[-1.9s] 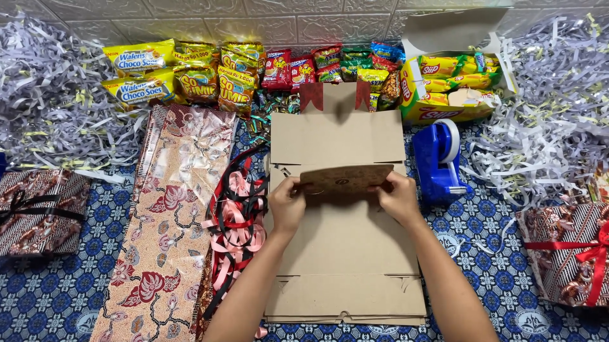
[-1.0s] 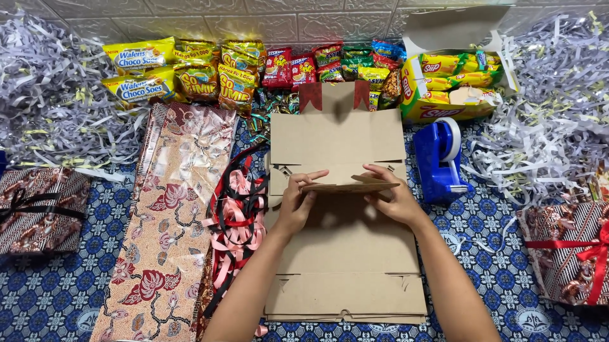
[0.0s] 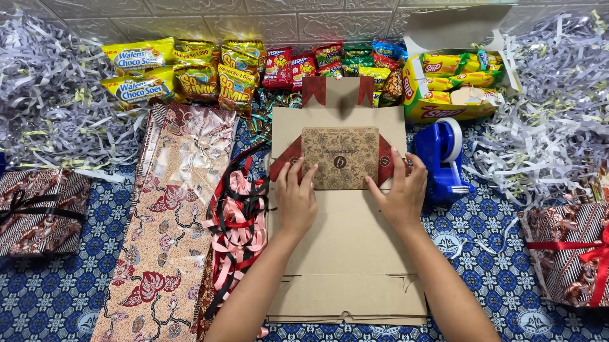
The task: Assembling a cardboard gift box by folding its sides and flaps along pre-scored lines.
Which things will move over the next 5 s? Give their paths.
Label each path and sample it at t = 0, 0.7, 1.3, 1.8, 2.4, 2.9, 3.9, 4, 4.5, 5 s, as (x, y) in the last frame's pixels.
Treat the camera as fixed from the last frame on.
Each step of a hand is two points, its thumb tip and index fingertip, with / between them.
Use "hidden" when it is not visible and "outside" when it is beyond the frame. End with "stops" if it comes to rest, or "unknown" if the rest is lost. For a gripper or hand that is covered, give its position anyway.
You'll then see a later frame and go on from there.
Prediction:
brown cardboard gift box with floral lid and red sides: (339, 147) (340, 145) (339, 145) (337, 148) (330, 154) (322, 158) (321, 139) (316, 152) stops
left hand: (310, 184)/(316, 168) (339, 180)/(327, 151) (348, 180)/(335, 152) (325, 165)/(300, 146) (268, 187)/(273, 187) (259, 194)/(266, 190) (232, 150)/(225, 144) (238, 153)/(236, 148) (351, 184)/(339, 170) (340, 176)/(336, 173)
right hand: (368, 178)/(395, 149) (347, 175)/(351, 161) (344, 172)/(348, 148) (360, 164)/(376, 143) (389, 157)/(393, 137) (402, 165)/(381, 150) (352, 175)/(354, 179) (344, 180)/(344, 182) (351, 183)/(345, 176) (402, 172)/(403, 145)

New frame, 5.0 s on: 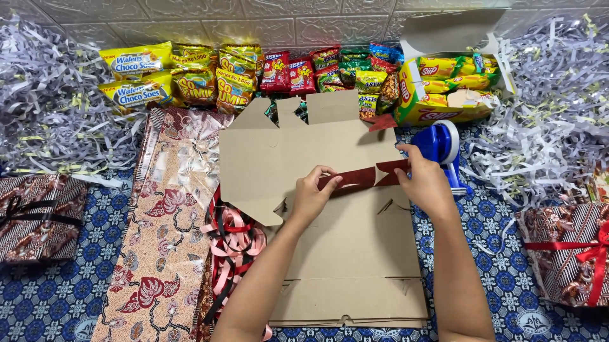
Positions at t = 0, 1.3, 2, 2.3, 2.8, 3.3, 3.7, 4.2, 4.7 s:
brown cardboard gift box with floral lid and red sides: (312, 156) (313, 155) (317, 161) (316, 149) (346, 144) (325, 130) (323, 136) stops
left hand: (338, 179)/(334, 175) (351, 196)/(348, 186) (326, 224)/(331, 227) (322, 203)/(321, 209) (299, 166)/(285, 149) (320, 173)/(309, 161) (315, 208)/(307, 192) (298, 226)/(302, 226) (309, 205)/(308, 194)
right hand: (400, 173)/(400, 147) (355, 191)/(356, 178) (378, 164)/(394, 133) (388, 165)/(387, 146) (395, 184)/(402, 176) (342, 206)/(330, 175) (343, 189)/(338, 189) (354, 181)/(348, 180) (343, 189)/(340, 186)

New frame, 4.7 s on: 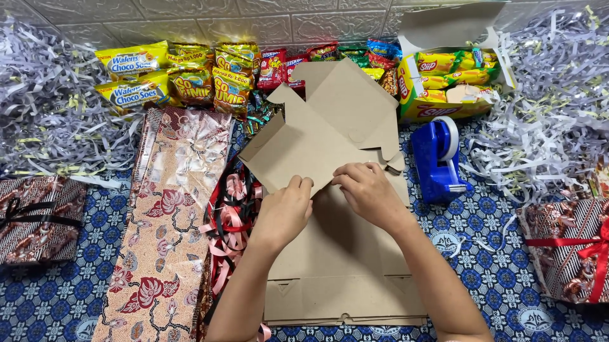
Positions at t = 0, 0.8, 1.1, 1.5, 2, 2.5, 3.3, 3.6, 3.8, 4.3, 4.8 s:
brown cardboard gift box with floral lid and red sides: (319, 135) (320, 136) (320, 136) (319, 135) (320, 136) (319, 135) (333, 140) (332, 140) (333, 140) (339, 142) (339, 150)
left hand: (307, 204)/(306, 193) (297, 197)/(308, 185) (300, 195)/(301, 192) (291, 195)/(289, 193) (311, 193)/(306, 186) (304, 191)/(302, 189) (317, 194)/(315, 194) (320, 193)/(317, 193) (323, 193)/(323, 192) (329, 188)/(327, 176) (284, 180)/(290, 158)
right hand: (341, 188)/(338, 185) (338, 194)/(328, 188) (341, 194)/(331, 190) (340, 194)/(329, 191) (340, 193)/(329, 190) (390, 176)/(367, 167) (349, 174)/(352, 179) (344, 174)/(351, 177) (341, 177)/(349, 186) (353, 180)/(359, 195) (390, 171)/(378, 163)

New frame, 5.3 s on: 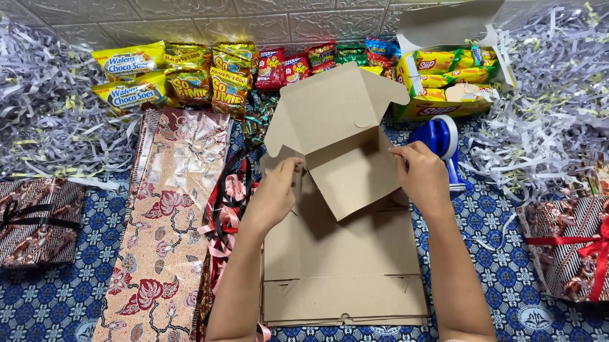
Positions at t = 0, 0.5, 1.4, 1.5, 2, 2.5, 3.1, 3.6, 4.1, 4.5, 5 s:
brown cardboard gift box with floral lid and red sides: (343, 149) (339, 155) (327, 150) (328, 150) (329, 149) (326, 149) (339, 157) (346, 152) (342, 164) stops
left hand: (283, 187)/(300, 165) (316, 196)/(318, 189) (320, 196)/(319, 187) (326, 197)/(326, 190) (330, 200)/(328, 186) (276, 161)/(242, 138) (283, 163)/(299, 161) (288, 163)/(303, 167) (285, 170)/(298, 173) (288, 189)/(301, 176) (326, 202)/(322, 170)
right hand: (399, 157)/(392, 154) (388, 155)/(388, 143) (351, 194)/(350, 194) (351, 196)/(349, 196) (348, 203)/(346, 200) (315, 222)/(308, 196) (321, 205)/(336, 197) (380, 157)/(397, 128) (385, 180)/(388, 175) (398, 194)/(399, 172) (356, 192)/(356, 171)

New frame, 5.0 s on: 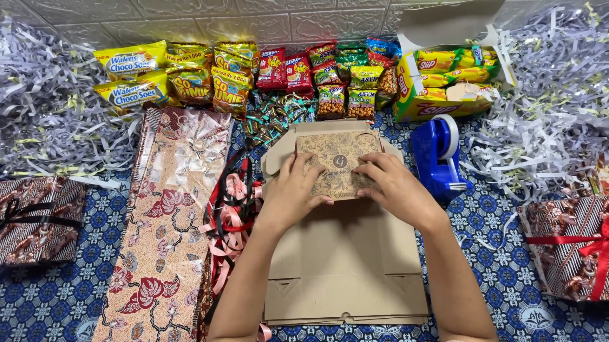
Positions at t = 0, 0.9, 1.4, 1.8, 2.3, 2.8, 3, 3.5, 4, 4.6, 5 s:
brown cardboard gift box with floral lid and red sides: (339, 164) (340, 158) (338, 154) stops
left hand: (326, 201)/(322, 169) (333, 189)/(324, 163) (332, 184)/(325, 160) (318, 176)/(312, 148) (313, 170)/(322, 162) (330, 178)/(329, 169) (332, 179)/(331, 171) (334, 177)/(338, 172) (330, 174)/(334, 168) (337, 177)/(339, 172) (334, 178)/(339, 174)
right hand: (356, 192)/(356, 170) (354, 192)/(356, 166) (350, 182)/(357, 161) (369, 163)/(372, 134) (370, 164)/(359, 152) (348, 179)/(353, 166) (347, 177)/(347, 170) (347, 175)/(344, 172) (345, 174)/(345, 169) (349, 174)/(346, 173) (351, 174)/(346, 176)

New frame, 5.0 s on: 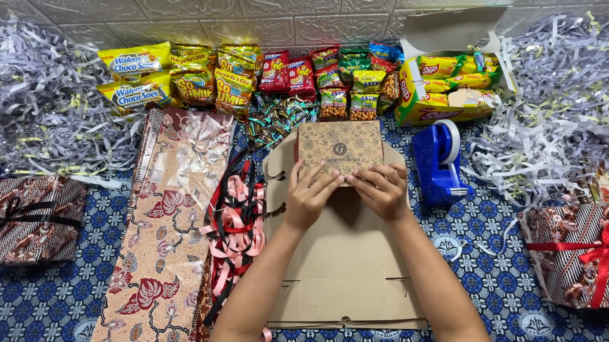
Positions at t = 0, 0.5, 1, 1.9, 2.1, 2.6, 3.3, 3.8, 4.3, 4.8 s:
left hand: (336, 181)/(342, 178) (313, 172)/(314, 152) (310, 170)/(322, 158) (319, 172)/(296, 140) (321, 173)/(322, 155) (327, 177)/(327, 167) (335, 179)/(332, 173) (333, 178)/(333, 171) (301, 167)/(293, 143) (302, 167)/(307, 144)
right hand: (353, 178)/(348, 180) (362, 175)/(359, 169) (360, 175)/(364, 152) (381, 168)/(380, 137) (383, 164)/(375, 139) (355, 179)/(358, 159) (348, 176)/(349, 171) (357, 176)/(358, 167) (382, 165)/(387, 138) (381, 162)/(388, 132)

